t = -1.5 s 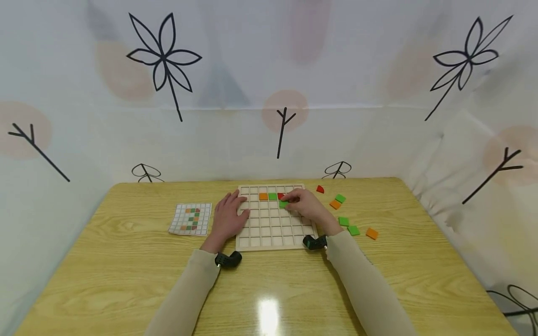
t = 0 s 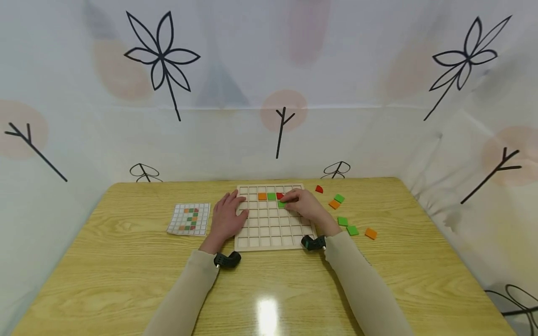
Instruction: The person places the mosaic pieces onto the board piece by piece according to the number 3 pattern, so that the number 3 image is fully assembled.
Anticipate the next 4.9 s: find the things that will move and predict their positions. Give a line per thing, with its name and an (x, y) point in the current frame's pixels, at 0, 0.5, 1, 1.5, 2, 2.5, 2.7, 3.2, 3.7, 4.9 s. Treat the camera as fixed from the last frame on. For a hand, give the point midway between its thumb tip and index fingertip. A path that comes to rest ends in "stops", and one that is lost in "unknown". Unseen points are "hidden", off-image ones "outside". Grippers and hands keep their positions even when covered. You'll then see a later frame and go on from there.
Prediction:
right hand: (290, 205) (292, 202) (299, 195) (317, 197) (338, 201) (342, 205) stops

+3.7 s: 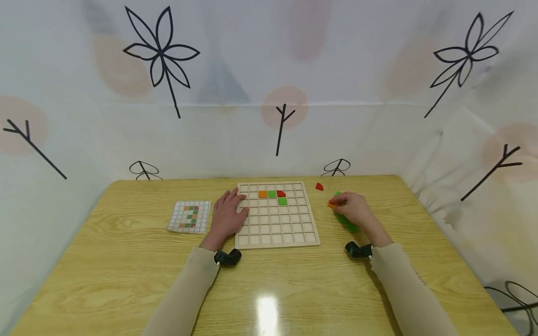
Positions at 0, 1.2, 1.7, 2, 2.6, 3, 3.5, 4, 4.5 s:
orange square tile: (333, 204) (332, 203) (325, 204) (316, 205) (300, 207) (291, 209) (286, 211) stops
right hand: (339, 206) (339, 204) (332, 203) (323, 205) (306, 208) (297, 211) (292, 211) stops

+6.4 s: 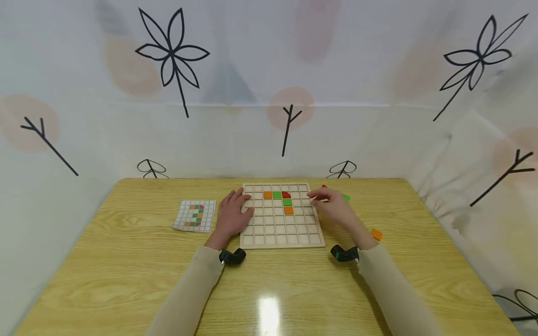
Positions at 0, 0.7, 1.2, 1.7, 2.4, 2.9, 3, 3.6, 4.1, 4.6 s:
green square tile: (348, 221) (348, 221) (347, 220) (347, 219) (335, 216) (319, 216) (315, 216) (296, 211) (281, 211) (278, 211)
right hand: (318, 200) (347, 211) (351, 219) (351, 220) (339, 217) (322, 218) (319, 218) (299, 214) (284, 212) (281, 212)

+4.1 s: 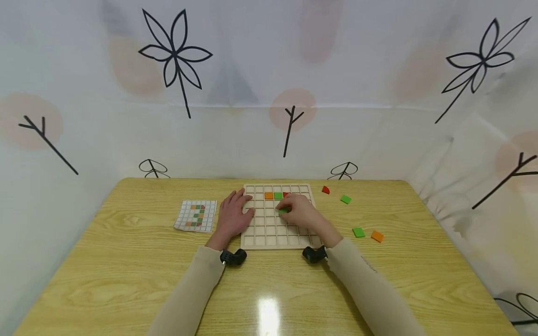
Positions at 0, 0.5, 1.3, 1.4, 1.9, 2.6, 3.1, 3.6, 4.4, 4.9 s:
right hand: (285, 213) (282, 213) (283, 212) (283, 212) (286, 208) (317, 207) (346, 211) (361, 223) (365, 230) (361, 230)

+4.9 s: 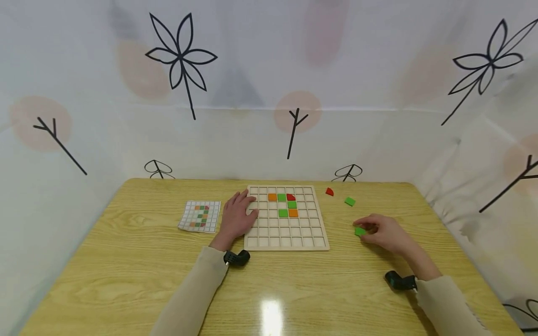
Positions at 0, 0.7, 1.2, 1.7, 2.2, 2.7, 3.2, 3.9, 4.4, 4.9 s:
green square tile: (361, 231) (360, 229) (346, 227) (326, 221) (308, 221) (299, 220) (297, 222) stops
right hand: (365, 233) (365, 230) (351, 229) (332, 224) (314, 224) (306, 223) (303, 223) stops

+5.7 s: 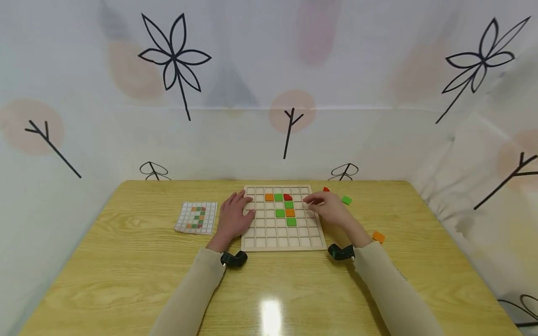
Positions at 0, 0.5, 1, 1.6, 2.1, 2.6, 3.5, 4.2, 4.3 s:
red quarter-circle tile: (326, 189) (326, 191) (326, 194) (327, 200) (326, 201) (326, 204) (303, 224) (296, 227) (294, 232)
right hand: (314, 204) (331, 191) (331, 195) (330, 203) (328, 204) (328, 208) (306, 227) (299, 233) (300, 233)

